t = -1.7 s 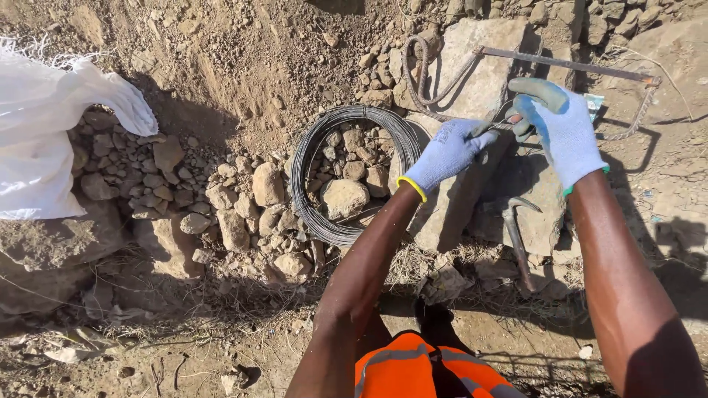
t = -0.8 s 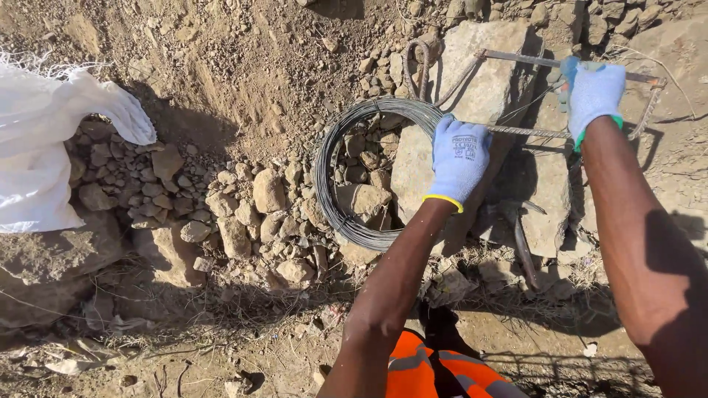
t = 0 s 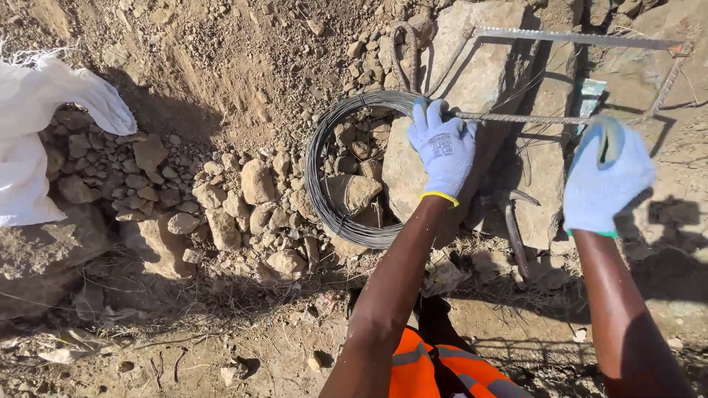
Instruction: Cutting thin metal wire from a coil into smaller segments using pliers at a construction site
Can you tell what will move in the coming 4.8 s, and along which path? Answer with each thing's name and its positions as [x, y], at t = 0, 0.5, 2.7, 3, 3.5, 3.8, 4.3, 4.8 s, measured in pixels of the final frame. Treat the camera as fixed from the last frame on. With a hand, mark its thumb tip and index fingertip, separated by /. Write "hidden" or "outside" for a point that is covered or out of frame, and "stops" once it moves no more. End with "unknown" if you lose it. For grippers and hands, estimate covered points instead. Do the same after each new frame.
claw hammer: [514, 227] [522, 228] [514, 114] [518, 119] [506, 126] [553, 109] [515, 111] [512, 124]
left hand: [471, 126]/[464, 135] [475, 123]/[467, 133] [496, 119]/[492, 127] stops
right hand: [588, 128]/[579, 126] [518, 223]/[520, 219] [540, 126]/[558, 116] [550, 127]/[561, 122] [541, 129]/[552, 119] [576, 126]/[582, 117] [536, 117]/[550, 128] [539, 125]/[553, 139]

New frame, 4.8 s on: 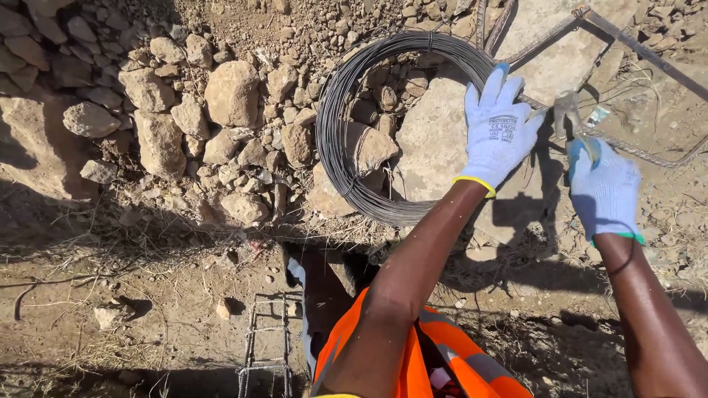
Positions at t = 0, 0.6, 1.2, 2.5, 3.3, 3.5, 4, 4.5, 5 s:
coil of dark wire: [412, 128] [404, 134] [368, 139] [368, 139] [366, 132] [350, 139] [355, 143] stops
claw hammer: [572, 130] [537, 210] [525, 220] stops
bunch of short wire pieces: hidden hidden hidden hidden hidden hidden [458, 222] [421, 256] [487, 197]
left hand: [541, 120]/[526, 128] [530, 116]/[514, 119] [481, 138]/[467, 135] [472, 116]/[462, 116] [448, 128]/[440, 131] [439, 141]/[436, 139] [461, 238]/[457, 228] [423, 266]/[423, 264] [500, 198]/[498, 192]
right hand: [590, 139]/[583, 156] [545, 219]/[543, 215] [540, 169]/[552, 154] [472, 112]/[475, 104] [470, 129]/[465, 121] [614, 110]/[588, 113] [530, 178]/[534, 164] [532, 141]/[534, 134] [509, 231]/[505, 221]

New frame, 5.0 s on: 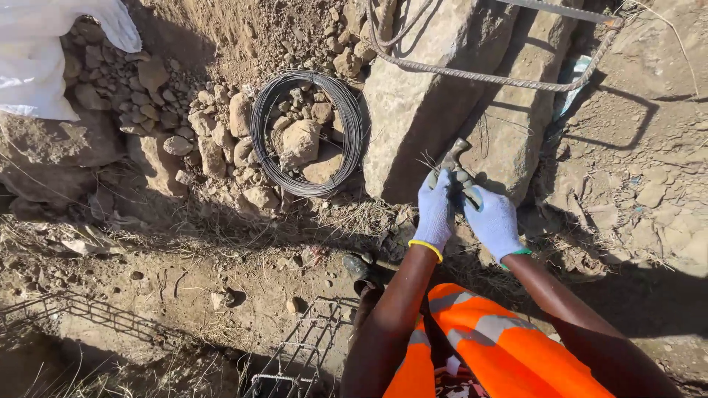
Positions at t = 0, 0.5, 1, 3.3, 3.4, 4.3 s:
bunch of short wire pieces: [435, 168] [388, 203] [343, 247] [111, 395] [82, 382] outside
left hand: [446, 167]/[450, 163] [400, 206]/[405, 204] [345, 251]/[348, 248] [106, 386]/[109, 379] [82, 374]/[81, 366] outside
right hand: [462, 199]/[461, 191] [484, 140]/[502, 121] [515, 139]/[531, 121] unknown

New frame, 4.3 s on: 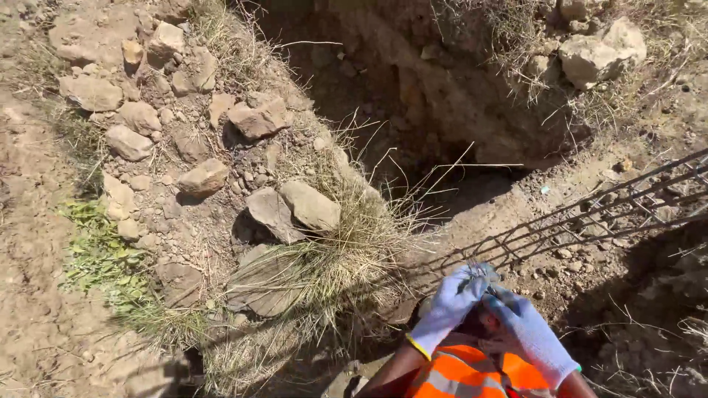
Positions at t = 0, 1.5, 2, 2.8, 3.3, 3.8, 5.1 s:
bunch of short wire pieces: [482, 274] outside outside outside outside outside outside
right hand: [479, 348]/[485, 295] [369, 0]/[364, 20] outside outside outside outside outside

